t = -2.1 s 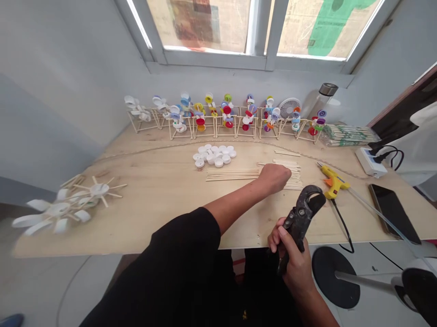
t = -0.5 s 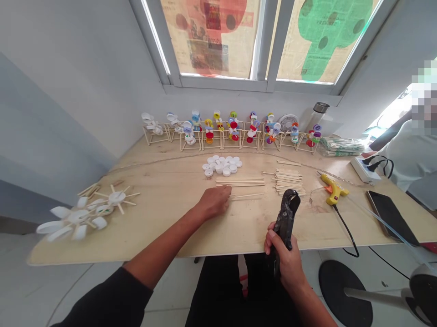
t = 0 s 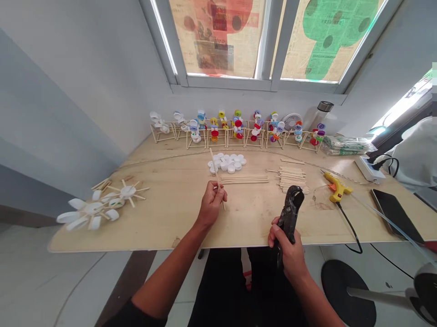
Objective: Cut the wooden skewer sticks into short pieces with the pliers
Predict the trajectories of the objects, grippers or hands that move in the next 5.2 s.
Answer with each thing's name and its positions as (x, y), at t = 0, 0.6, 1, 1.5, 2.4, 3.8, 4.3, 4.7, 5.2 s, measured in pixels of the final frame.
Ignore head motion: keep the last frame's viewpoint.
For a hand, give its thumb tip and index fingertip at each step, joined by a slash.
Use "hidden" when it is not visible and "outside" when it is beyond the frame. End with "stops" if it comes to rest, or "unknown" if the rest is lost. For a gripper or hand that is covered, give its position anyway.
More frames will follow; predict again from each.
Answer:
black cutting pliers: (288, 219) (287, 219) (281, 209) (247, 209) (252, 201) (265, 216) (260, 219) stops
wooden skewer stick: (218, 180) (220, 183) (230, 190) (251, 188) hidden (225, 187) (228, 193) (228, 192) (217, 204)
left hand: (225, 190)/(224, 189) (227, 197)/(228, 199) (235, 205)/(235, 209) (245, 217)/(247, 218) (241, 214)/(244, 220) (229, 205)/(226, 215) (230, 212)/(220, 222) (227, 210)/(221, 216) (224, 215)/(222, 217)
right hand: (274, 225)/(272, 226) (273, 225)/(271, 225) (264, 219)/(264, 217) (244, 219)/(246, 206) (245, 210)/(246, 203) (262, 231)/(262, 222) (256, 236)/(256, 226) (254, 233)/(253, 228) (252, 235)/(251, 231)

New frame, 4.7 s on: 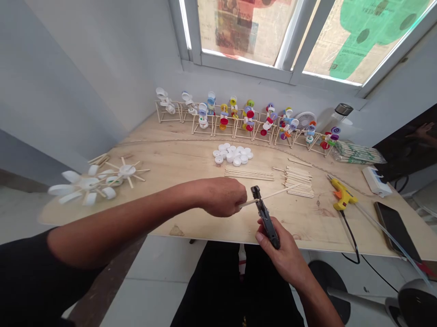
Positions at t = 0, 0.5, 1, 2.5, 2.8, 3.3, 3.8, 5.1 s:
wooden skewer stick: (264, 197) (257, 203) (256, 201) (258, 202) (258, 201) (260, 200) (264, 199) (268, 195)
left hand: (235, 207)/(230, 214) (232, 212)/(230, 215) (233, 211)/(231, 213) (237, 210)/(234, 213) (237, 208)/(236, 212) (240, 206)/(238, 211) (245, 205)/(238, 210) (253, 203)/(257, 195)
right hand: (259, 234)/(258, 228) (257, 236)/(255, 230) (256, 235)/(254, 229) (256, 234)/(259, 239) (256, 232)/(261, 239) (257, 230)/(261, 237) (258, 229)/(263, 237) (259, 225)/(263, 232)

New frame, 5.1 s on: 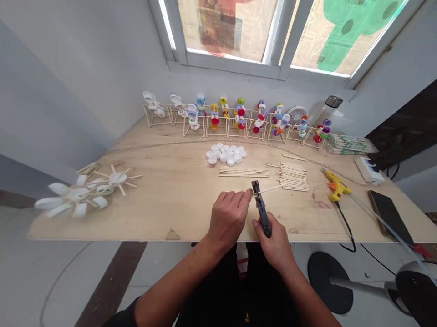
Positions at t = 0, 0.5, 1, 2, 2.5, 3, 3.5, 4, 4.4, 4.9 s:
black cutting pliers: (262, 209) (262, 213) (264, 216) (258, 221) (258, 220) (258, 220) (256, 219) (255, 214) stops
wooden skewer stick: (262, 192) (265, 194) (270, 196) (265, 201) (266, 203) (266, 203) (263, 200) (261, 194) stops
left hand: (247, 201)/(251, 193) (246, 203)/(251, 197) (250, 205)/(256, 199) (244, 210)/(250, 206) (245, 211)/(250, 208) (244, 211)/(250, 207) (243, 209)/(250, 204) (243, 204)/(248, 197) (244, 208)/(246, 211) (243, 206)/(247, 201)
right hand: (255, 222)/(259, 229) (256, 227)/(258, 230) (258, 229)/(260, 229) (256, 233)/(257, 229) (257, 233)/(256, 229) (255, 234)/(256, 229) (253, 230)/(258, 234) stops

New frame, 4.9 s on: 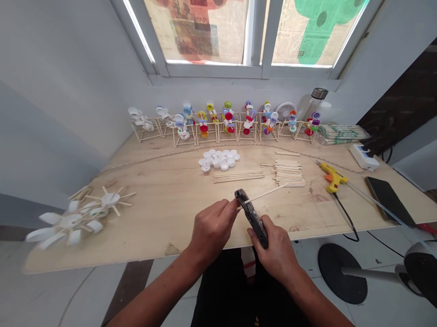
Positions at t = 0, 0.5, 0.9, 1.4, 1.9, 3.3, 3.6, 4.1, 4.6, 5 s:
black cutting pliers: (252, 218) (253, 222) (253, 220) (253, 222) (252, 219) (246, 213) (246, 212) (247, 208) (262, 206) (298, 207)
wooden skewer stick: (255, 198) (255, 203) (254, 199) (254, 203) (253, 199) (243, 194) (244, 193) (233, 199) hidden hidden
short cut skewer piece: hidden hidden hidden hidden hidden hidden hidden (259, 214) (273, 209) (272, 209)
left hand: (237, 211)/(241, 205) (238, 215)/(240, 218) (238, 212)/(241, 208) (238, 214)/(236, 225) (236, 213)/(240, 207) (234, 205)/(231, 216) (234, 204)/(231, 215) (233, 201)/(229, 214) (246, 199)/(247, 202) (269, 208)/(269, 208)
right hand: (251, 231)/(258, 235) (252, 235)/(255, 234) (252, 232)/(258, 236) (253, 236)/(258, 238) (251, 232)/(257, 237) (246, 226)/(253, 231) (246, 224)/(252, 229) (245, 222)/(251, 225) (256, 221)/(258, 225) (285, 217)/(284, 222)

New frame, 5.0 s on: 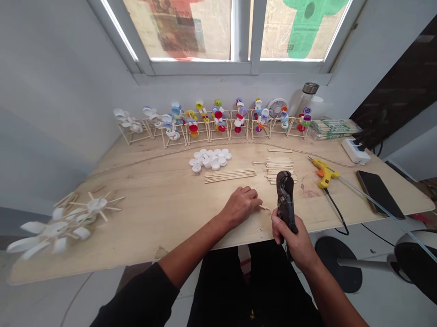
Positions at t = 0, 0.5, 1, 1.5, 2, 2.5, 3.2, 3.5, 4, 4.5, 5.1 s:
black cutting pliers: (285, 205) (289, 207) (285, 207) (283, 210) (281, 211) (282, 212) (286, 213) (292, 212) (299, 210) (277, 208) (272, 212)
short cut skewer piece: (263, 208) (256, 205) (245, 206) (245, 206) (245, 206) (246, 207) (249, 208) hidden hidden hidden hidden
wooden skewer stick: hidden hidden hidden hidden hidden hidden hidden hidden hidden (232, 177) (230, 190)
left hand: (260, 207)/(260, 206) (255, 205)/(250, 209) (244, 198)/(242, 204) (240, 205)/(239, 208) (239, 205)/(239, 208) (241, 210)/(240, 209) (243, 208)/(242, 209) (263, 183)/(262, 184) (276, 171)/(274, 172) (220, 182)/(219, 185) (215, 190)/(219, 191)
right hand: (273, 217)/(273, 221) (277, 219)/(276, 224) (273, 219)/(273, 222) (271, 222)/(272, 228) (270, 223)/(271, 228) (271, 224)/(272, 229) (275, 224)/(275, 230) (280, 222)/(279, 227) (288, 218)/(286, 223) (267, 219)/(266, 222) (260, 226)/(260, 228)

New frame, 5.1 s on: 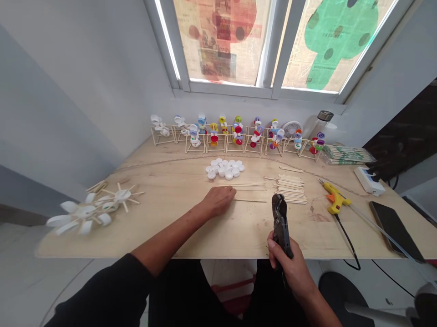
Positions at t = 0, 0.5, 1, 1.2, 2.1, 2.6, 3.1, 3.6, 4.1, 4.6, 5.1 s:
black cutting pliers: (281, 228) (282, 227) (279, 225) (277, 225) (265, 226) (258, 230) (254, 234) (253, 234) (251, 237) stops
wooden skewer stick: (241, 201) (229, 198) (223, 197) (222, 202) (229, 201) (236, 204) (250, 214) (247, 216) stops
left hand: (227, 199)/(230, 201) (228, 204)/(231, 206) (230, 211)/(232, 212) (230, 214)/(232, 216) (231, 218)/(235, 223) (228, 226)/(231, 234) (223, 239)/(237, 234) (230, 234)/(236, 240) (230, 239)/(232, 246) (225, 241)/(230, 246) (221, 241)/(231, 242)
right hand: (269, 240)/(268, 243) (270, 239)/(269, 240) (267, 238)/(266, 238) (265, 238)/(264, 239) (256, 241)/(257, 239) (257, 244)/(258, 238) (254, 249)/(254, 237) (253, 248)/(253, 238) (250, 253)/(251, 240) (248, 254)/(252, 252) (247, 251)/(255, 255)

